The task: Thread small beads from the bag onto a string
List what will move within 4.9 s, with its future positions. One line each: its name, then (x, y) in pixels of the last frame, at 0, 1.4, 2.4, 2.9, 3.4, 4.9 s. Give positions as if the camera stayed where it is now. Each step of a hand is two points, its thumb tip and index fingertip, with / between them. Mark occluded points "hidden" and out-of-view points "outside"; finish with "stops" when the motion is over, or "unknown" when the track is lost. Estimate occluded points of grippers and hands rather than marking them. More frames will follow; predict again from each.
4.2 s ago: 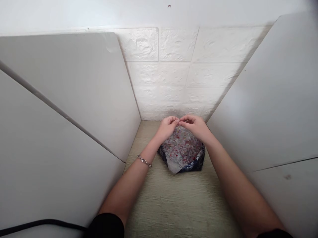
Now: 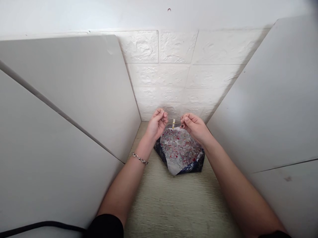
string of small yellow and white beads: (173, 124) (178, 124) (179, 123) (181, 123) (182, 125) (190, 132)
left hand: (165, 112)/(163, 113) (186, 126)/(187, 122) (186, 120)/(176, 106) (186, 121)/(176, 105) (191, 128)/(198, 119) (201, 134)/(209, 123)
right hand: (183, 117)/(183, 123) (183, 116)/(182, 119) (185, 114)/(182, 112) (177, 129)/(169, 119) (183, 127)/(172, 121) (196, 158)/(172, 122)

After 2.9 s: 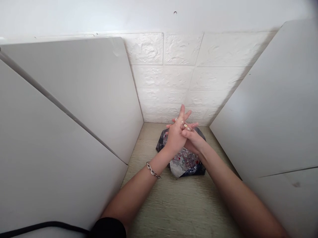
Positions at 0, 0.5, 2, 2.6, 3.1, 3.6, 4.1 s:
string of small yellow and white beads: (184, 125) (186, 127) (195, 134) (193, 130) (188, 128) (185, 120) (188, 126)
left hand: (190, 122)/(180, 106) (195, 129)/(202, 121) (206, 136)/(214, 125) (202, 135)/(198, 130) (201, 126)/(204, 105) (191, 125)/(198, 127) (189, 120)/(190, 130)
right hand: (181, 131)/(173, 121) (187, 129)/(176, 122) (202, 161)/(177, 124) (213, 153)/(181, 115) (191, 143)/(171, 128) (190, 124)/(187, 118) (194, 116)/(195, 120)

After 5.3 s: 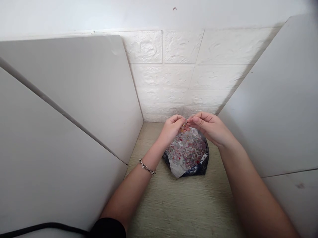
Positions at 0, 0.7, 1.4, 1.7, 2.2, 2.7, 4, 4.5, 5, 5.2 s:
string of small yellow and white beads: (185, 128) (182, 123) (178, 125) (177, 126) (178, 128) (182, 127) (181, 128) (181, 125) (183, 126) (183, 126)
left hand: (187, 119)/(186, 122) (182, 113)/(181, 117) (180, 115)/(179, 118) (180, 119)/(179, 121) (182, 120)/(181, 122) (183, 122)/(185, 122) (184, 120)/(184, 123) (183, 120)/(183, 122) (185, 120)/(185, 123) (186, 120)/(186, 124)
right hand: (193, 118)/(192, 122) (193, 124)/(192, 129) (184, 121)/(181, 120) (182, 124)/(178, 121) (184, 123)/(182, 125) (185, 124)/(184, 125) (186, 122)/(183, 122) stops

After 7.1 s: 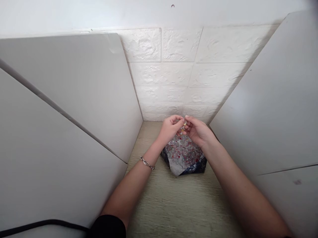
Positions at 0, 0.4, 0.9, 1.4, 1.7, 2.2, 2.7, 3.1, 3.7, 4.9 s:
string of small yellow and white beads: (184, 127) (185, 127) (183, 127) (182, 129) (180, 129) (179, 128) (179, 125) (182, 125) (182, 126) (173, 125)
left hand: (186, 120)/(185, 122) (187, 119)/(185, 121) (188, 122)/(187, 124) (188, 123)/(187, 125) (186, 121)/(185, 123) (184, 118)/(183, 121) (181, 118)/(180, 119) (184, 121)/(184, 120) (184, 121)/(184, 124) (176, 115)/(175, 118)
right hand: (185, 116)/(188, 121) (185, 116)/(188, 122) (185, 118)/(186, 122) (188, 115)/(186, 121) (188, 121)/(186, 120) (185, 121)/(182, 120) (183, 121)/(182, 124) (184, 121)/(183, 124) (184, 122)/(184, 125) (179, 125)/(176, 122)

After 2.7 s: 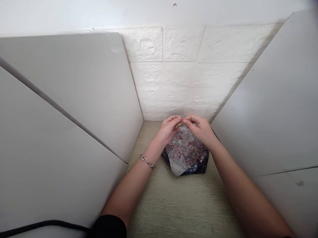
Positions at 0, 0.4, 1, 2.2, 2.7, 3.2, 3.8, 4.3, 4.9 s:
left hand: (182, 118)/(181, 119) (185, 121)/(185, 120) (184, 121)/(185, 124) (177, 115)/(176, 118) (180, 118)/(180, 121) (181, 119)/(180, 121) (183, 118)/(182, 119) (185, 119)/(186, 120) (184, 120)/(185, 123)
right hand: (184, 121)/(183, 124) (185, 121)/(184, 124) (185, 123)/(185, 126) (179, 125)/(177, 122) (182, 122)/(179, 123) (181, 126)/(178, 125) (184, 121)/(183, 124) stops

